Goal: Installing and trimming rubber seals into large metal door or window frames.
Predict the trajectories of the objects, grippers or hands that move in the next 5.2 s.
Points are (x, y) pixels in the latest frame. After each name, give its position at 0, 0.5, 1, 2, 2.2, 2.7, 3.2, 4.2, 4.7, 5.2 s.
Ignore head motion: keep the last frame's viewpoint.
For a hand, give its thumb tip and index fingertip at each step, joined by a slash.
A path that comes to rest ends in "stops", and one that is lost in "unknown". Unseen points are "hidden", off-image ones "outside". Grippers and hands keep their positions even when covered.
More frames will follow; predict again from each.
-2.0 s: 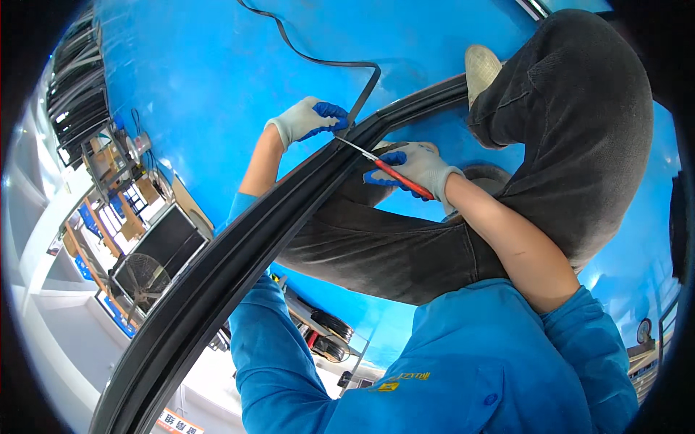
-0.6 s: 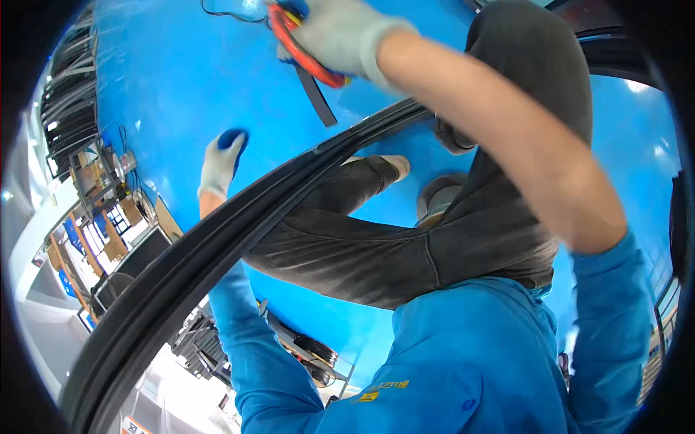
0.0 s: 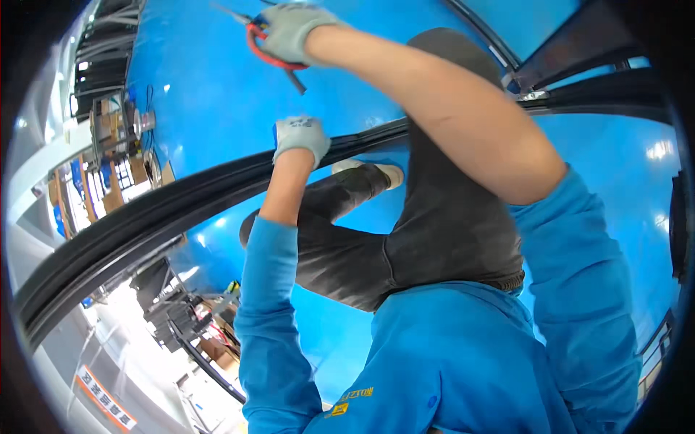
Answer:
red and yellow handled scissors: (258, 35) (270, 4) (265, 4) (257, 5) (261, 1) (254, 5) (256, 1) (258, 2) (250, 6) (268, 1)
long black rubber seal strip: (289, 74) outside outside (329, 6) (333, 4) (327, 5) (329, 4) (334, 8) (329, 13) (281, 57)
left hand: (332, 130)/(324, 122) (312, 139)/(305, 140) (312, 141)/(306, 143) (305, 135)/(300, 134) (304, 137)/(297, 136) (308, 138)/(296, 141) (302, 136)/(288, 136) (301, 142)/(285, 143) stops
right hand: (260, 39)/(273, 37) (281, 23)/(282, 29) (281, 21)/(280, 27) (271, 25)/(276, 32) (272, 19)/(273, 27) (266, 25)/(269, 34) (268, 24)/(272, 32) (265, 18)/(266, 26) (258, 13)/(260, 18) outside

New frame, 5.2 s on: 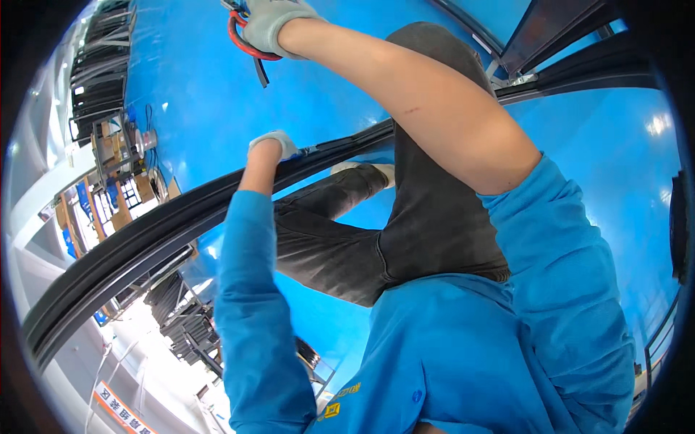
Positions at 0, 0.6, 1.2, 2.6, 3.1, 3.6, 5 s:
red and yellow handled scissors: (237, 22) (256, 69) (239, 83) (424, 174) (443, 189) stops
long black rubber seal strip: (261, 72) (256, 78) (283, 108) (245, 90) (271, 103) (278, 100) (278, 100)
left hand: (290, 149)/(274, 153) (285, 156)/(273, 155) (317, 175)/(287, 148) (314, 127)/(310, 122) (311, 151)/(307, 150) (310, 157)/(305, 157) (316, 155)/(312, 155)
right hand: (234, 13)/(251, 15) (231, 69)/(249, 69) (249, 104)/(256, 87) (420, 170)/(423, 167) (349, 169)/(349, 169) (338, 174)/(334, 150) (327, 182)/(330, 153)

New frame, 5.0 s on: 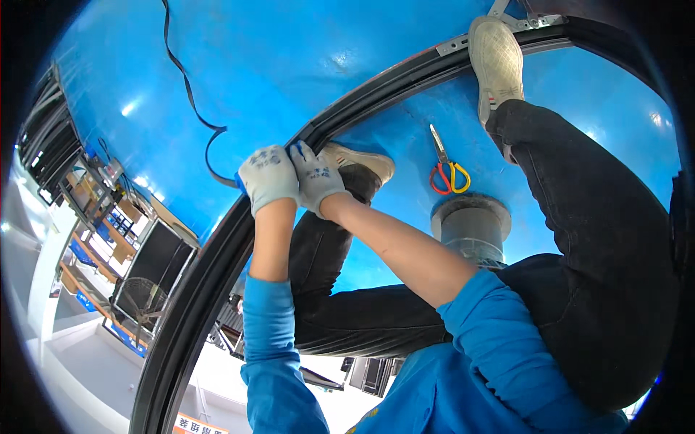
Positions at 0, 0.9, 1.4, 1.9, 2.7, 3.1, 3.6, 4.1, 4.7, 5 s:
red and yellow handled scissors: (446, 166) (446, 166) (449, 153) (451, 155) (444, 152) (333, 203) (320, 218) (312, 216) stops
long black rubber seal strip: (202, 119) (197, 111) (202, 117) (168, 132) (166, 107) (170, 122) (190, 110) (188, 100) stops
left hand: (275, 169)/(270, 170) (290, 142)/(268, 145) (309, 124)/(287, 130) (241, 166)/(226, 175) (240, 174)/(237, 177) (238, 163)/(231, 167) (234, 162)/(235, 165) (231, 167)/(234, 170) stops
right hand: (301, 185)/(294, 148) (419, 175)/(428, 164) (439, 170)/(448, 160) (460, 167)/(469, 151) (443, 159)/(458, 142) (334, 195)/(338, 175) (303, 214)/(305, 218) (294, 217)/(296, 220) stops

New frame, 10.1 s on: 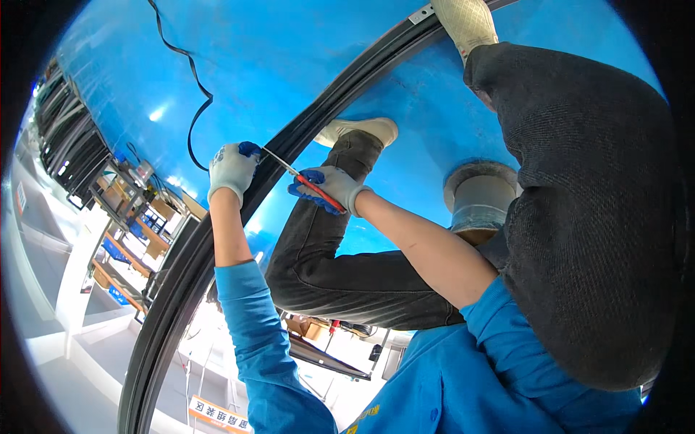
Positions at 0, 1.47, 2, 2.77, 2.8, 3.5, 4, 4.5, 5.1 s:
red and yellow handled scissors: (303, 180) (415, 142) stops
long black rubber seal strip: (203, 89) (199, 69) stops
left hand: (253, 154)/(254, 156) (279, 149)/(269, 147) (273, 144)/(270, 139) (268, 146)/(267, 142) (268, 147)/(266, 144) (274, 148)/(273, 150) (273, 152)/(270, 153) (284, 139)/(276, 146) (284, 142)/(278, 145)
right hand: (295, 189)/(301, 188) (386, 184)/(399, 170) (381, 177)/(390, 172) (377, 177)/(384, 173) (377, 177)/(384, 173) (376, 175)/(382, 170) (386, 160)/(391, 158) stops

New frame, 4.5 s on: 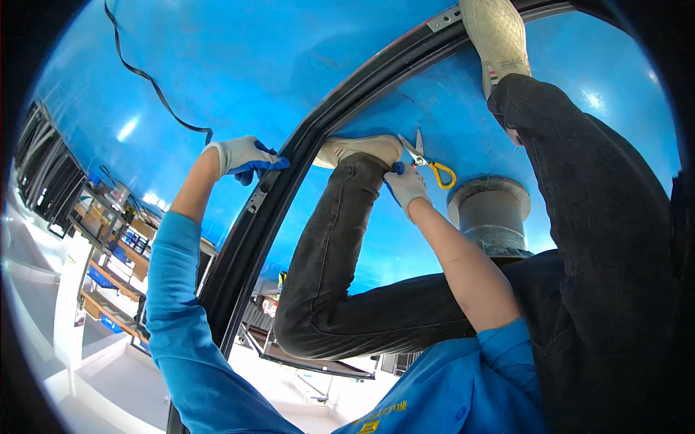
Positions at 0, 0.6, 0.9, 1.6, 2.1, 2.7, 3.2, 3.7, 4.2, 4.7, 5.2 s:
long black rubber seal strip: (162, 97) (163, 91) (161, 90) (157, 91) (161, 88) (160, 89) (158, 90) (161, 87) (157, 88) (224, 41) (218, 42)
left hand: (276, 166)/(265, 173) (276, 169)/(268, 172) (271, 168)/(270, 169) (283, 156)/(275, 158) (286, 152)/(275, 156) (285, 159)/(279, 157) (276, 165)/(280, 161) (284, 151)/(273, 144) (281, 145)/(278, 148) (297, 155)/(297, 154) (290, 144)/(287, 144)

